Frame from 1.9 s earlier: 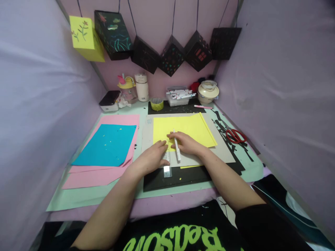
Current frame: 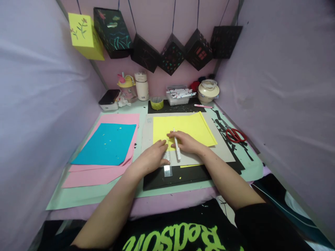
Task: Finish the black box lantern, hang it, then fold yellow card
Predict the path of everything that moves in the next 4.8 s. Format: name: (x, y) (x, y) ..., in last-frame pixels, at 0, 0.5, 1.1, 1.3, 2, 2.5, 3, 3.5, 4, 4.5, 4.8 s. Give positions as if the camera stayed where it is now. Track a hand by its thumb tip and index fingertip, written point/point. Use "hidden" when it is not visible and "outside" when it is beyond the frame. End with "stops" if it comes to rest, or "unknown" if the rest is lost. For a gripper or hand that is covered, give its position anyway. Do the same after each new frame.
yellow card sheet: (183, 129) (183, 129) (183, 129) (183, 129) (183, 129) (183, 129) (183, 130) (190, 133) stops
clear plastic ruler: (167, 159) (168, 159) (168, 159) (167, 159) (167, 159) (167, 159) (166, 159) (160, 161) stops
white pen: (177, 147) (177, 147) (187, 136) (184, 124) (178, 128) (179, 126) (172, 142) (172, 141) (172, 145) stops
left hand: (170, 162)/(169, 146) (169, 162)/(169, 147) (169, 162)/(168, 147) (169, 162)/(169, 147) (169, 162)/(168, 148) (169, 162)/(168, 148) (168, 163)/(168, 148) (162, 164)/(162, 147) stops
right hand: (172, 145)/(166, 137) (172, 145)/(167, 137) (176, 130)/(171, 127) (174, 127)/(172, 130) (170, 131)/(174, 134) (171, 131)/(175, 133) (168, 139)/(163, 136) (169, 141)/(165, 136) (167, 145)/(160, 139) stops

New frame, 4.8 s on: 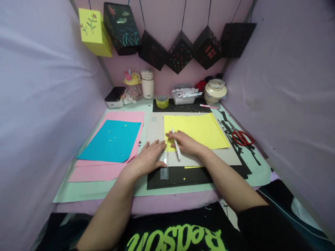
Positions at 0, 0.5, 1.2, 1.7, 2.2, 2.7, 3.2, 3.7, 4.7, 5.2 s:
white pen: (176, 145) (176, 145) (177, 145) (176, 145) (176, 145) (177, 144) (181, 124) (176, 126) (177, 126) (182, 131)
left hand: (165, 164)/(167, 146) (166, 164)/(168, 146) (166, 162)/(168, 146) (166, 162)/(168, 146) (166, 162)/(167, 146) (166, 162)/(167, 146) (167, 163)/(168, 146) (166, 163)/(167, 146) (165, 163)/(167, 146) (165, 154)/(160, 140)
right hand: (172, 145)/(165, 139) (172, 145)/(165, 140) (172, 145)/(166, 140) (172, 145)/(165, 140) (172, 145)/(165, 140) (172, 145)/(165, 139) (171, 128)/(170, 132) (168, 131)/(171, 133) (170, 130)/(171, 132) (174, 124)/(172, 125)

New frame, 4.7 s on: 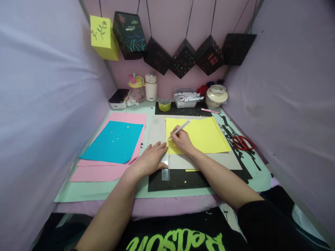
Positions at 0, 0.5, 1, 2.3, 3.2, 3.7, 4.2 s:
yellow card sheet: (196, 135) (196, 135) (191, 136) (185, 139) (176, 134) (170, 133) (170, 134)
clear plastic ruler: (166, 162) (164, 162) (164, 160) (159, 158) (143, 139) (195, 171) (195, 172)
white pen: (180, 129) (185, 134) (211, 124) (166, 128) (209, 129) (203, 132) (203, 134)
left hand: (167, 165)/(169, 148) (167, 157)/(163, 142) (164, 151)/(157, 143) (158, 149)/(151, 139) (146, 128)/(134, 121) (200, 160)/(198, 148) (199, 161)/(198, 153)
right hand: (172, 132)/(174, 135) (177, 126)/(174, 128) (209, 120)/(211, 118) (161, 123)/(159, 125) (203, 130)/(207, 127) (200, 134)/(202, 130) (200, 134)/(202, 130)

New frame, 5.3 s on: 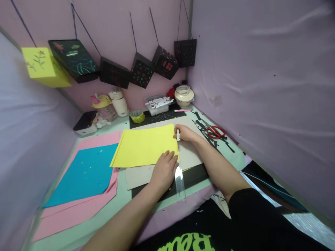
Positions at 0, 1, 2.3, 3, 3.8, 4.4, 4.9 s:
clear plastic ruler: (179, 176) (179, 177) (179, 175) (179, 176) (179, 176) (158, 179) (155, 181)
white pen: (178, 135) (179, 135) (187, 137) (187, 137) (181, 153) (182, 151) (166, 157)
left hand: (177, 162)/(177, 157) (177, 162)/(178, 157) (177, 163)/(177, 157) (177, 162)/(177, 157) (178, 165)/(177, 157) (158, 168)/(159, 158) (154, 171)/(154, 160)
right hand: (174, 137)/(176, 133) (174, 137)/(176, 133) (180, 144)/(183, 145) (180, 145)/(183, 146) (174, 152)/(169, 145) (175, 152)/(169, 144) (162, 154)/(155, 149)

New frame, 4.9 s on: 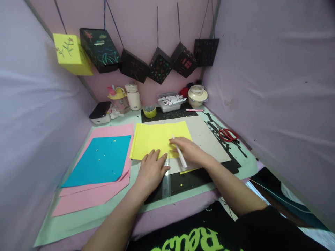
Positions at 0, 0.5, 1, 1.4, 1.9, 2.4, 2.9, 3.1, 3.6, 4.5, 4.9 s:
white pen: (180, 153) (177, 156) (177, 156) (177, 156) (177, 156) (177, 156) (177, 156) (177, 157) (178, 155) (175, 140) (175, 140)
right hand: (175, 149)/(169, 144) (173, 152)/(165, 148) (173, 152)/(166, 149) (173, 152)/(166, 148) (173, 152)/(166, 148) (173, 152)/(165, 148) (173, 152)/(165, 148) (173, 152)/(165, 148) (172, 149)/(166, 144) (168, 145)/(170, 148) (168, 146)/(171, 148)

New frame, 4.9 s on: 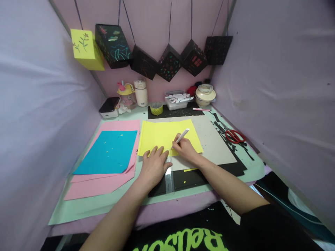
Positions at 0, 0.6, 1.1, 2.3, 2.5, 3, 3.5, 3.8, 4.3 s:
yellow card sheet: (169, 137) (169, 137) (180, 136) (184, 138) stops
clear plastic ruler: (169, 171) (169, 171) (163, 172) (163, 174) (163, 174) (152, 175) (155, 174) stops
white pen: (181, 137) (176, 151) (188, 146) (168, 154) (170, 152) (165, 156) stops
left hand: (169, 162)/(169, 152) (169, 162)/(169, 152) (163, 162)/(162, 152) (161, 165)/(155, 157) (161, 164)/(155, 158) (147, 160)/(149, 163) (151, 161)/(150, 165) (152, 162)/(150, 159) (154, 163)/(157, 156)
right hand: (173, 142)/(176, 145) (173, 145)/(168, 144) (185, 144)/(180, 142) (163, 156)/(162, 152) (165, 153)/(163, 148) (168, 154)/(157, 151) (168, 154)/(159, 154) stops

